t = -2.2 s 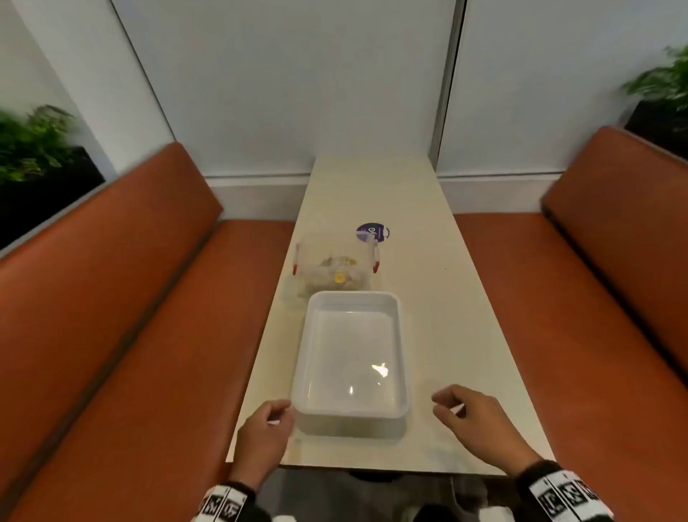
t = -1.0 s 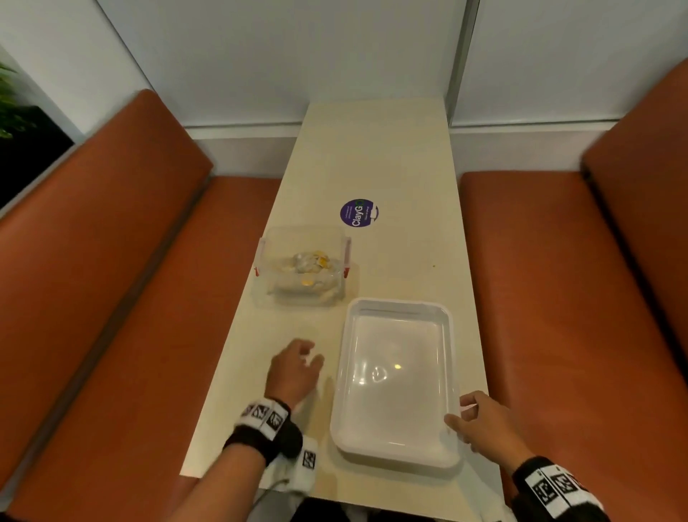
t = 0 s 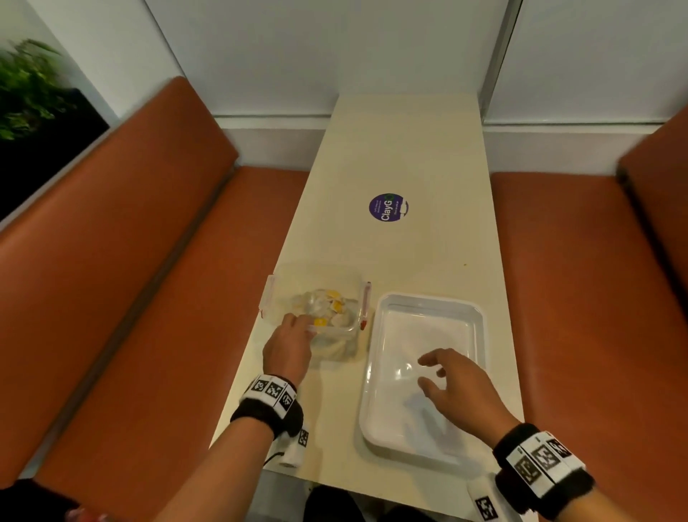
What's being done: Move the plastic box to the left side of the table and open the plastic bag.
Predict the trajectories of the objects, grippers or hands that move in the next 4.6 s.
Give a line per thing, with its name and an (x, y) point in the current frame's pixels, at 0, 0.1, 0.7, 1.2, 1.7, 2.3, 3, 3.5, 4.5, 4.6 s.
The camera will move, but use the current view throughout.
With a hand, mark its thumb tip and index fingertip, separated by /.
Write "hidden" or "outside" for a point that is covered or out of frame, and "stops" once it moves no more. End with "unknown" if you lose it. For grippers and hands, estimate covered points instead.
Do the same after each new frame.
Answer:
clear plastic bag of tea bags: (328, 310) (328, 311) (328, 315) (307, 357) (303, 434) (316, 420) (306, 414) (306, 406) (299, 400) (298, 397)
left hand: (308, 334)/(310, 325) (315, 340)/(309, 316) (309, 302)/(314, 300) (293, 343)/(292, 337) (298, 411)/(301, 404) (294, 413)/(295, 408) (298, 412)/(292, 414) (282, 389)/(285, 376) (277, 413)/(283, 427) (261, 411)/(282, 428)
right hand: (419, 379)/(419, 359) (402, 372)/(401, 353) (387, 366)/(384, 359) (304, 362)/(302, 327) (295, 408)/(293, 399) (344, 367)/(317, 368) (291, 401)/(287, 380) (285, 374)/(287, 379) (306, 377)/(307, 364) (310, 375)/(310, 365)

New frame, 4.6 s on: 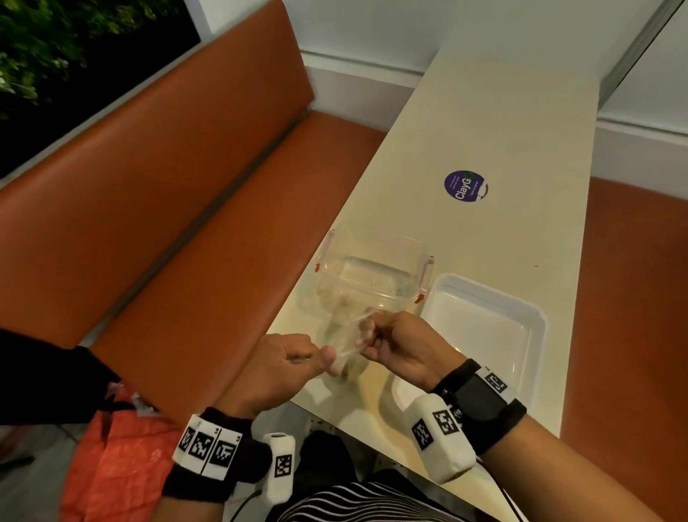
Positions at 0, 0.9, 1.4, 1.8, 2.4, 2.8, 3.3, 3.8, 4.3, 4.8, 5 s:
clear plastic bag of tea bags: (348, 347) (341, 354) (339, 353) (339, 351) (341, 353) (334, 363) (337, 358) (343, 354) (331, 360) (345, 353) (348, 354)
left hand: (328, 348)/(334, 370) (312, 343)/(328, 331) (327, 339)/(327, 337) (311, 342)/(323, 340) (308, 318)/(306, 330) (304, 342)/(306, 344) (322, 351)/(317, 348) (308, 320)/(312, 338) (322, 368)/(320, 364) (313, 352)/(323, 344) (313, 329)/(318, 341)
right hand: (366, 330)/(371, 320) (348, 345)/(359, 348) (364, 323)/(356, 325) (368, 326)/(374, 326) (376, 313)/(372, 329) (360, 341)/(366, 345) (372, 329)/(366, 331) (389, 332)/(396, 347) (344, 343)/(371, 310) (397, 330)/(390, 326) (394, 346)/(396, 335)

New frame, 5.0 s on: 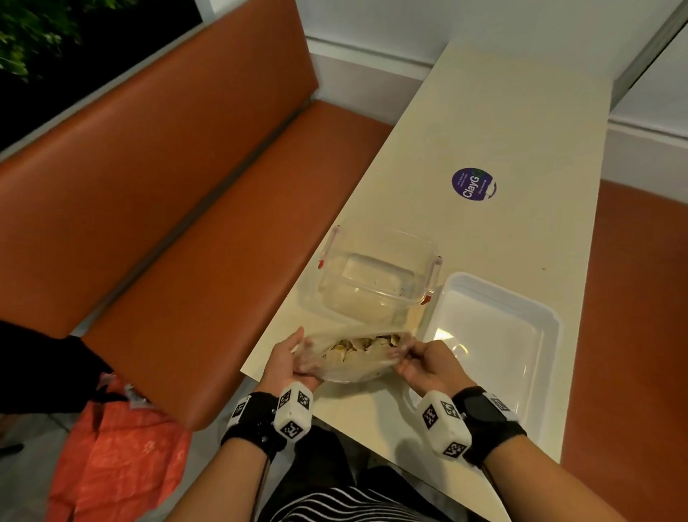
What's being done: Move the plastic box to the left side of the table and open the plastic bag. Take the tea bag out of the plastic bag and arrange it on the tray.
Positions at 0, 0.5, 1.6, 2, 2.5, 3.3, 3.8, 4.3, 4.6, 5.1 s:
clear plastic bag of tea bags: (353, 356) (357, 355) (349, 344) (356, 342) (366, 352) (357, 346) stops
handful of tea bags: hidden hidden hidden hidden (371, 329) (349, 339) (339, 347) (352, 356) (357, 364) (390, 366)
left hand: (316, 329)/(321, 341) (336, 338)/(314, 338) (326, 318)/(319, 333) (340, 328)/(339, 313) (368, 326)/(370, 326) (332, 325)/(340, 326) (334, 342)/(362, 321) (350, 322)/(377, 327) (371, 340)/(380, 341) (417, 337)/(413, 339)
right hand: (399, 349)/(402, 338) (399, 324)/(396, 333) (385, 326)/(379, 325) (392, 365)/(411, 340) (403, 413)/(409, 378) (360, 370)/(371, 312) (346, 353)/(352, 329) (365, 336)/(372, 334) (399, 328)/(400, 330) (438, 342)/(429, 340)

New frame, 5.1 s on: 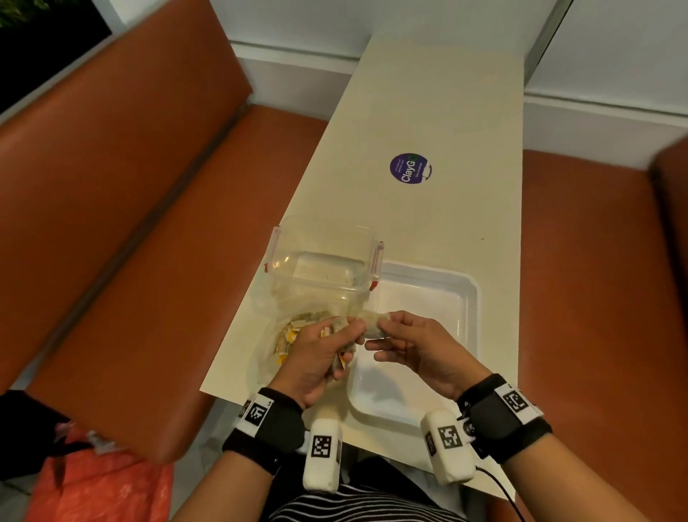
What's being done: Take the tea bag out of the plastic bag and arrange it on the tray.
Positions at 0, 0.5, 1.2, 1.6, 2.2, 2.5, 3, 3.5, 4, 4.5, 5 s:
white rectangular tray: (416, 344) (416, 344) (416, 344) (416, 344) (430, 351) (425, 352) stops
clear plastic box with red clips: (324, 264) (324, 264) (324, 264) (324, 255) (323, 235) stops
handful of tea bags: (340, 355) (339, 335) (373, 337) hidden hidden hidden hidden (334, 357) (330, 347) (344, 349) (359, 349)
tea bag with yellow tag: (371, 324) (402, 318) (407, 354) (435, 354) (451, 353) (455, 356) (431, 336) (388, 297) (391, 289) (393, 284) (393, 284)
left hand: (360, 322)/(360, 325) (362, 311)/(360, 321) (408, 346)/(400, 349) (323, 271)/(329, 287) (376, 300)/(363, 318) (372, 333)/(364, 341) (376, 320)/(368, 325) (351, 335)/(348, 344) (351, 342)/(350, 345) (351, 319)/(363, 327) (378, 329)/(383, 326)
right hand: (381, 323)/(374, 323) (398, 321)/(402, 316) (404, 356)/(403, 340) (431, 347)/(435, 348) (451, 343)/(454, 349) (455, 349)/(459, 354) (429, 331)/(434, 333) (388, 292)/(395, 293) (398, 287)/(401, 286) (394, 293)/(400, 292) (383, 328)/(384, 312)

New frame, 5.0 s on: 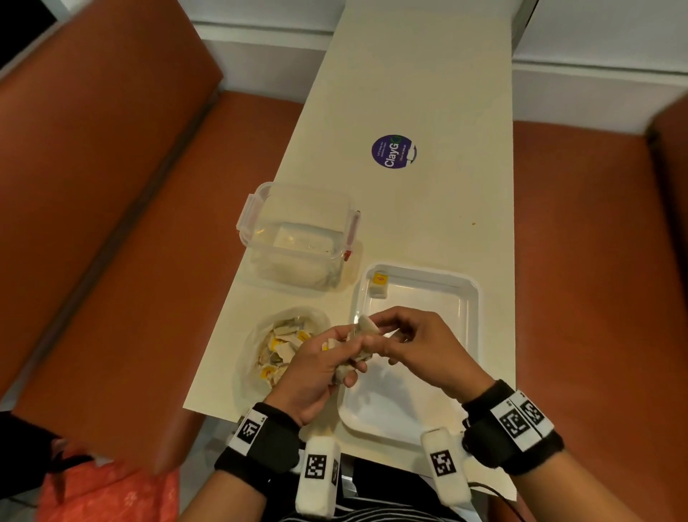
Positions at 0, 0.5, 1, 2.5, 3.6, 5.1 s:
handful of tea bags: (342, 361) (348, 359) (342, 359) (330, 354) (352, 363) (313, 359)
tea bag with yellow tag: (365, 328) (370, 345) (389, 310) (377, 290) (381, 284) (381, 284)
tea bag with yellow tag: hidden hidden hidden hidden (369, 334) (374, 298)
left hand: (361, 338)/(368, 332) (374, 345)/(366, 350) (360, 340)/(357, 343) (348, 332)/(346, 335) (361, 320)/(382, 325) (329, 331)/(336, 336)
right hand: (365, 339)/(366, 320) (371, 359)/(363, 340) (391, 308)/(395, 306) (381, 291)/(393, 289) (379, 330)/(374, 325) (374, 294)/(375, 291)

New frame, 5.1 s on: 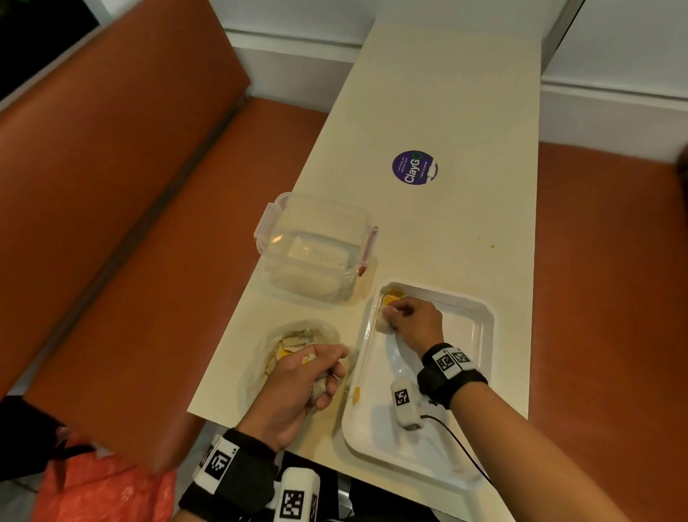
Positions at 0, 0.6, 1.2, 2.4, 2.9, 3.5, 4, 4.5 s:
handful of tea bags: (321, 377) (340, 372) (336, 372) (366, 391) (365, 408) (355, 382) hidden hidden
tea bag with yellow tag: hidden hidden (349, 367) (383, 378) (381, 383) (390, 380) (386, 376) (393, 345)
left hand: (340, 350)/(346, 354) (363, 332)/(374, 336) (352, 347)/(368, 330) (390, 372)/(384, 362) (387, 362)/(401, 367) (400, 391)/(400, 369) (385, 371)/(385, 370) (352, 366)/(351, 359)
right hand: (387, 311)/(388, 308) (357, 410)/(351, 360) (416, 366)/(408, 367) (402, 386)/(393, 354) (386, 368)/(385, 361) (394, 374)/(401, 370) (393, 366)/(389, 358) (395, 338)/(395, 339)

